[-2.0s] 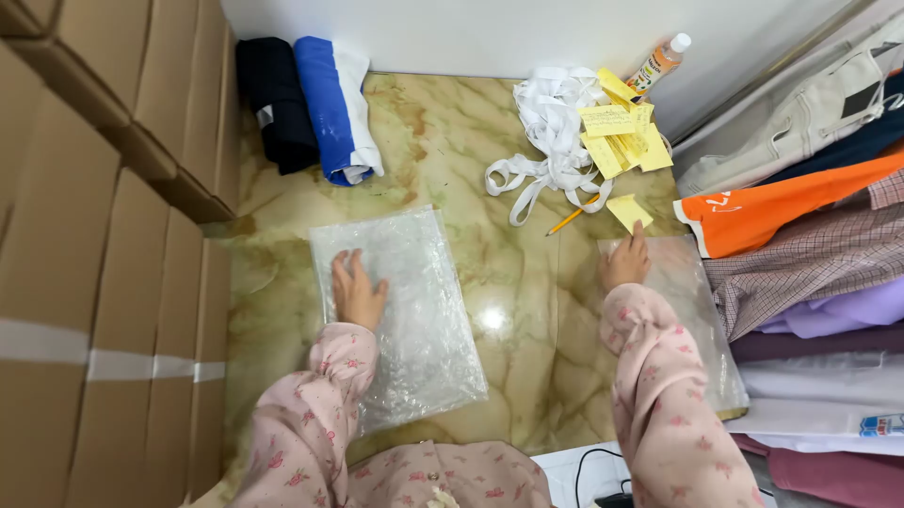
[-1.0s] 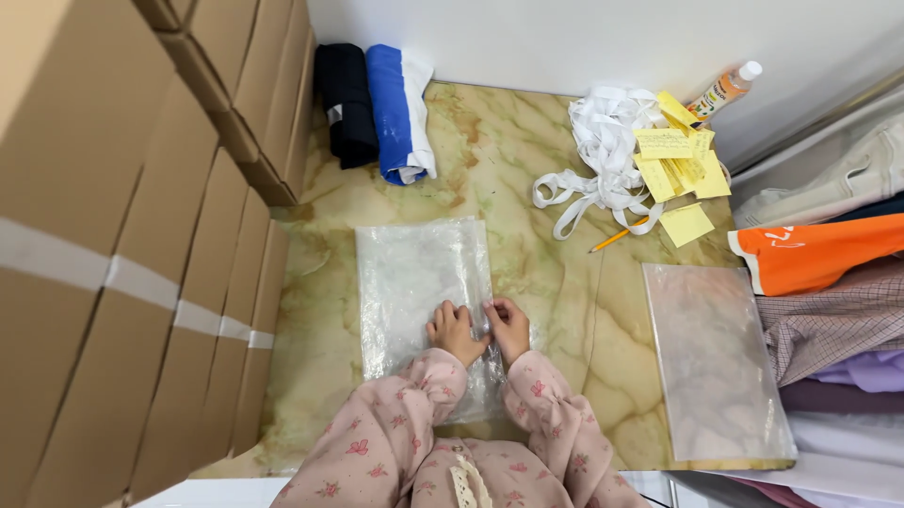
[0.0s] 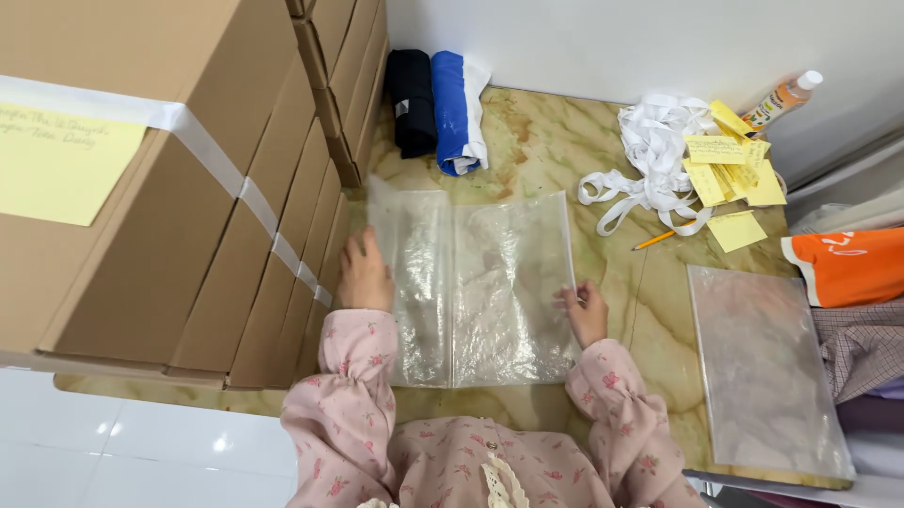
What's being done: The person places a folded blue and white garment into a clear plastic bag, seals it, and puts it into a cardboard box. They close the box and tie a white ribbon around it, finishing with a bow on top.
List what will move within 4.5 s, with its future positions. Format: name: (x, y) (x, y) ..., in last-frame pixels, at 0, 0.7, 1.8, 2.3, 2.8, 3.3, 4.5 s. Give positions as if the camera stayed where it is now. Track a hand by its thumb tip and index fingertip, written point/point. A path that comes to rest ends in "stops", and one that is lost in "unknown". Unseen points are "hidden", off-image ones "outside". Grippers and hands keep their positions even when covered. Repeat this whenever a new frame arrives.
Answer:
clear plastic zip bag: (473, 289) (422, 290) (439, 295) (432, 294) (436, 294) (438, 297) (430, 277)
left hand: (387, 271)/(370, 232) (492, 274)/(486, 277) (526, 309)/(526, 309) (516, 303)/(513, 305) (524, 306)/(520, 309) (511, 316)/(504, 314) (414, 250)/(413, 244)
right hand: (563, 287)/(566, 290) (508, 338)/(509, 300) (522, 265)/(520, 254) (525, 278)/(518, 267) (531, 302)/(531, 267) (528, 291)/(548, 250) (462, 150)/(486, 146)

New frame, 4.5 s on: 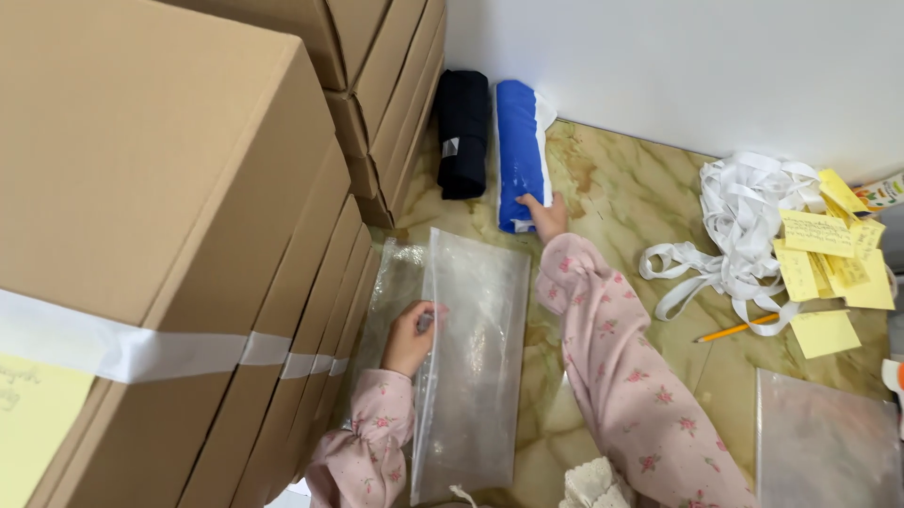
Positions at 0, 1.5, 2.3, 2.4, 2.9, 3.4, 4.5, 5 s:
clear plastic zip bag: (459, 353) (474, 377) (472, 387) (474, 393) (487, 366) (493, 369) (486, 359) (494, 359)
folded blue and white garment: (523, 155) (699, 506) outside (689, 501) outside outside (547, 365) (531, 373)
left hand: (444, 319)/(444, 310) (584, 412)/(591, 395) (600, 406)/(607, 396) (614, 412)/(614, 370) (607, 405)/(601, 401) (580, 382)/(580, 397) (609, 464)/(591, 458) (583, 405)/(575, 399)
right hand: (512, 197)/(539, 191) (682, 474)/(660, 441) (614, 497)/(623, 427) (635, 470)/(656, 409) outside/(717, 449) (655, 507)/(650, 451) (573, 407)/(586, 385) (613, 393)/(585, 376)

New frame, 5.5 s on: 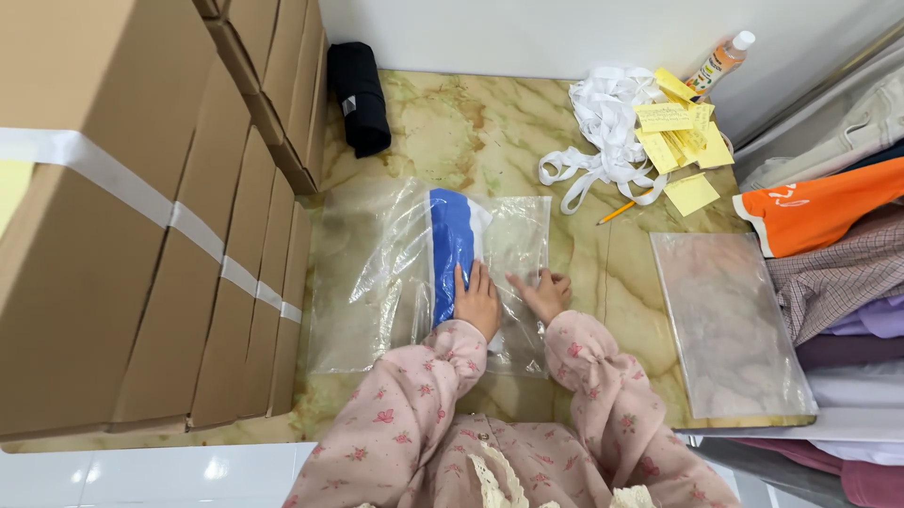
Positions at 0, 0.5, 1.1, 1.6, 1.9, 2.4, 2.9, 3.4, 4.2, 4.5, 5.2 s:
clear plastic zip bag: (428, 278) (428, 273) (520, 267) (557, 209) (544, 174) (518, 190) (517, 185) (509, 170) (510, 229) (513, 212) (486, 256)
folded blue and white garment: (456, 257) (457, 258) (524, 252) (527, 285) (499, 271) (489, 272) (492, 279) (498, 270) (501, 249) (501, 239) (481, 277)
left hand: (498, 297)/(491, 276) (486, 279)/(482, 259) (465, 232)/(404, 194) (488, 178)/(483, 180) (465, 165)/(451, 162) (435, 208)/(432, 197) (421, 165)/(421, 163) (415, 155)/(407, 161) (409, 178)/(403, 181) (390, 163)/(391, 175) (413, 211)/(401, 216)
right hand: (507, 274)/(533, 277) (521, 255)/(525, 250) (556, 183)/(556, 189) (652, 86)/(633, 109) (679, 69)/(660, 83) (611, 123)/(624, 88) (687, 123)/(779, 32) (619, 195)/(616, 199) (644, 204)/(642, 204) (663, 197)/(653, 200) (588, 228)/(586, 236)

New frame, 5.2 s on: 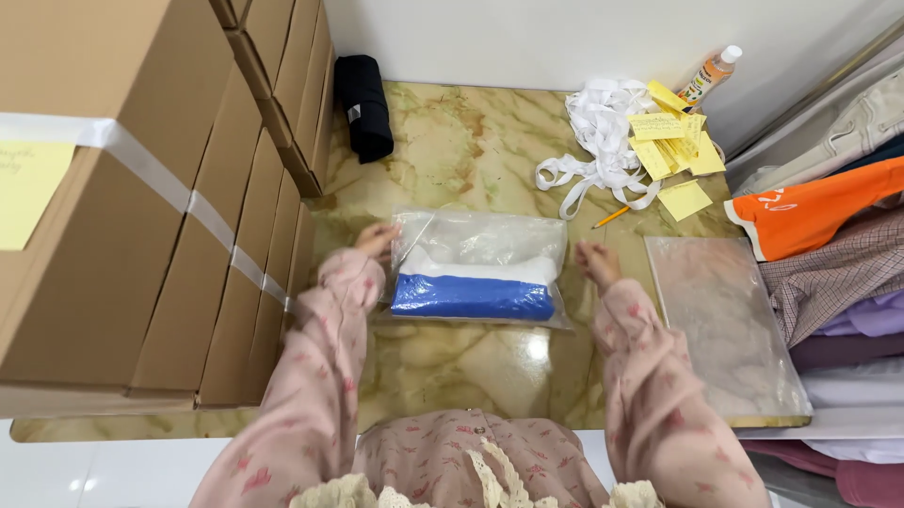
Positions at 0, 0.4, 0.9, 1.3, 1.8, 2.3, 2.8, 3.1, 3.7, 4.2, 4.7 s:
clear plastic zip bag: (477, 265) (478, 271) (475, 264) (491, 274) (472, 271) (470, 277) (477, 277) (431, 256) (389, 280) stops
folded blue and white garment: (473, 286) (476, 297) (468, 285) (483, 295) (466, 291) (466, 291) (473, 294) (433, 281) (420, 283) stops
left hand: (407, 222)/(396, 226) (423, 269)/(413, 268) (404, 252)/(389, 248) (445, 227)/(441, 208) (473, 247)/(465, 225) (427, 233)/(390, 207) (428, 270)/(406, 266) (375, 260)/(349, 253) (221, 164)/(213, 142) (188, 173)/(196, 151) (183, 180)/(194, 157)
right hand: (579, 238)/(578, 247) (544, 281)/(545, 299) (542, 294)/(543, 307) (544, 263)/(559, 252) (481, 253)/(505, 235) (508, 258)/(525, 234) (536, 293)/(554, 301) (491, 264)/(499, 265) (272, 6)/(267, 43) outside/(233, 44) outside

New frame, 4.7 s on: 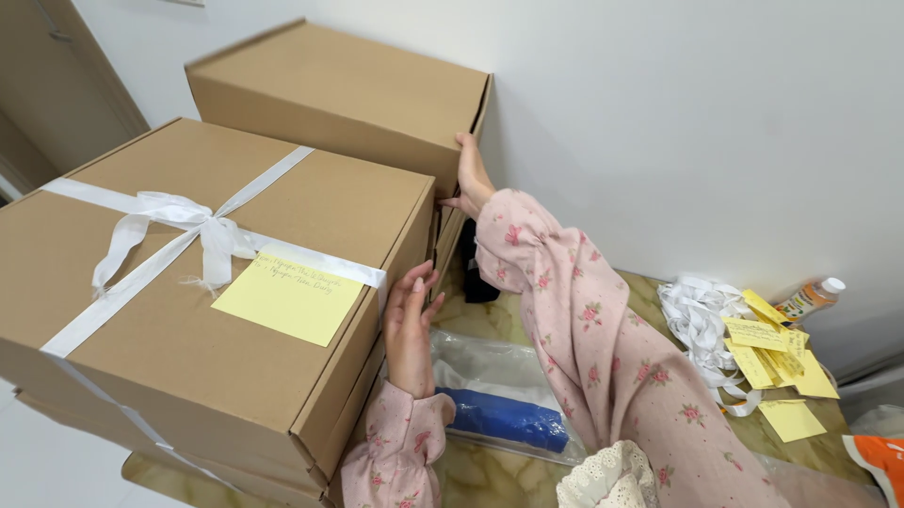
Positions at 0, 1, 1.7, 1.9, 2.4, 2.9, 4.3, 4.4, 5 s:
brown cardboard box with hinged lid: (346, 92) (687, 243) (707, 461) outside outside outside (744, 448) (736, 420) (678, 395)
left hand: (421, 282)/(427, 268) (523, 293)/(498, 291) (604, 428)/(585, 430) (637, 498)/(605, 500) outside (641, 498)/outside (662, 373)/(637, 302) (665, 329)/(632, 281) (631, 274)/(591, 279)
right hand: (454, 129)/(468, 147) (788, 451)/(776, 423) outside outside outside outside (868, 420)/(865, 381) (870, 406)/(854, 371) (828, 417)/(804, 398)

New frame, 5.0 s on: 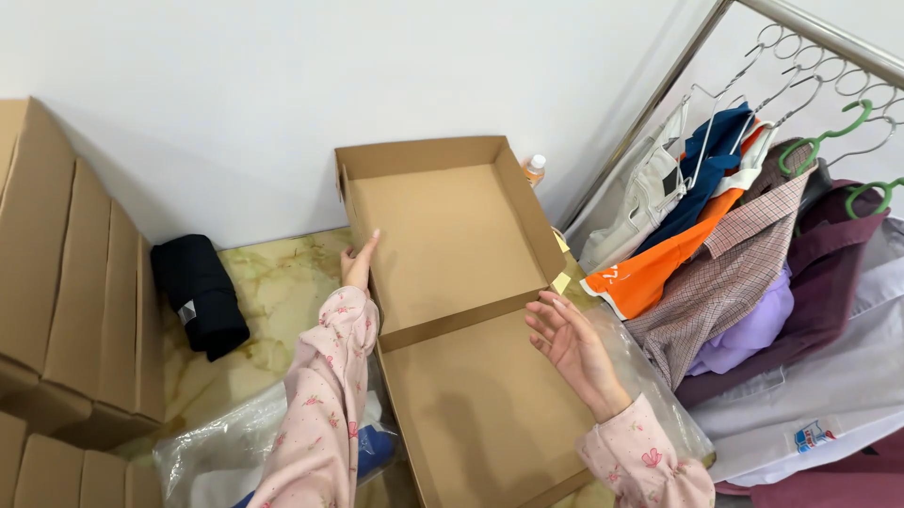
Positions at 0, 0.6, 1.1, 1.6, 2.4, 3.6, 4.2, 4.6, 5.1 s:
clear plastic zip bag: (247, 452) (247, 452) (305, 435) (301, 428) (237, 419) (491, 351) (490, 368) (490, 368) hidden
folded blue and white garment: (370, 444) (370, 444) (318, 465) (315, 452) (264, 475) (501, 361) (500, 382) (500, 382) hidden
brown cardboard box with hinged lid: (466, 322) (485, 322) (485, 322) (485, 322) (485, 322) (485, 322) (479, 324) (410, 343) (369, 387)
left hand: (380, 231)/(349, 247) (330, 328)/(320, 319) (243, 463)/(190, 465) (249, 459)/outside (199, 467)/(194, 481) (372, 283)/(364, 308) (396, 282)/(379, 286) (325, 353)/(281, 300) (247, 469)/(267, 433)
right hand: (559, 305)/(541, 292) (527, 329)/(513, 317) (449, 409)/(438, 404) (422, 419)/(407, 417) (414, 424)/(396, 422) (510, 336)/(525, 356) (609, 372)/(602, 366) (538, 387)/(529, 373) (526, 418)/(532, 419)

